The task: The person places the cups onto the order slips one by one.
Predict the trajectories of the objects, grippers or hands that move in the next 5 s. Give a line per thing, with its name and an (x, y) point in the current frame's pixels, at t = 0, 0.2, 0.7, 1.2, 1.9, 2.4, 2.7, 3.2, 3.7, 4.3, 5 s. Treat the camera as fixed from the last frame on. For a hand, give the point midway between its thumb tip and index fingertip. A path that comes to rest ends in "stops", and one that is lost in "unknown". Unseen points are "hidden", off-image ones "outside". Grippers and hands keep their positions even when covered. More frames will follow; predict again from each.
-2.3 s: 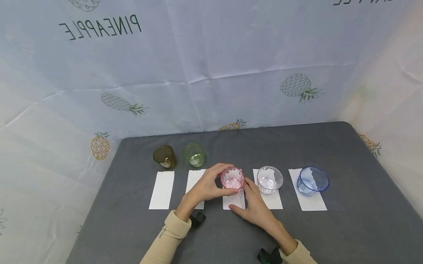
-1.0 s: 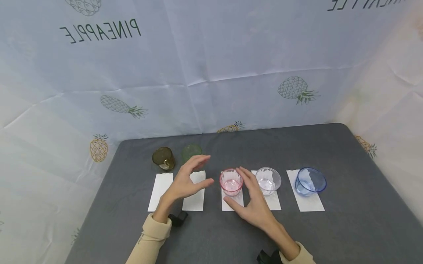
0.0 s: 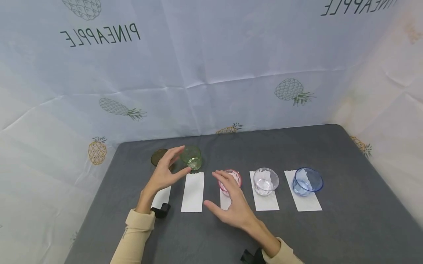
green glass cup: (191, 158) (191, 158) (191, 158) (191, 158) (191, 158) (191, 158) (191, 158) (192, 158) (191, 156) (190, 159) (187, 170)
left hand: (186, 160) (184, 157) (189, 154) (192, 155) (193, 155) (194, 156) (194, 156) (194, 155) (193, 154) (193, 158) (189, 169)
right hand: (207, 190) (203, 192) (194, 195) (190, 198) (195, 197) stops

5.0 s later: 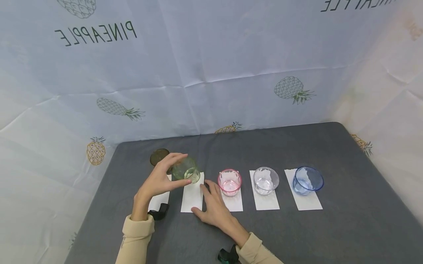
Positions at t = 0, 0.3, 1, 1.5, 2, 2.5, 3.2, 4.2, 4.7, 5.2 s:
green glass cup: (186, 170) (185, 173) (186, 182) (187, 184) stops
left hand: (188, 169) (187, 174) (189, 181) (190, 184) (192, 184) (190, 183) (190, 184) (182, 180) (165, 177) (153, 161)
right hand: (195, 199) (195, 199) (195, 199) (195, 199) (195, 199) (195, 199) (195, 199) (191, 191) (179, 193) (156, 201)

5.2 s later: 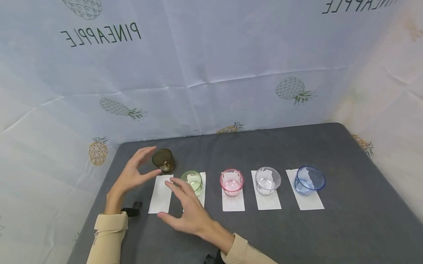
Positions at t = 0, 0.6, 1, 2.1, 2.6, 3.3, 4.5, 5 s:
brown glass cup: (163, 160) (163, 160) (164, 160) (163, 161) (162, 159) (160, 163) (154, 185) (155, 185)
left hand: (156, 161) (161, 157) (163, 158) (163, 157) (161, 157) (160, 163) (155, 185) (155, 185)

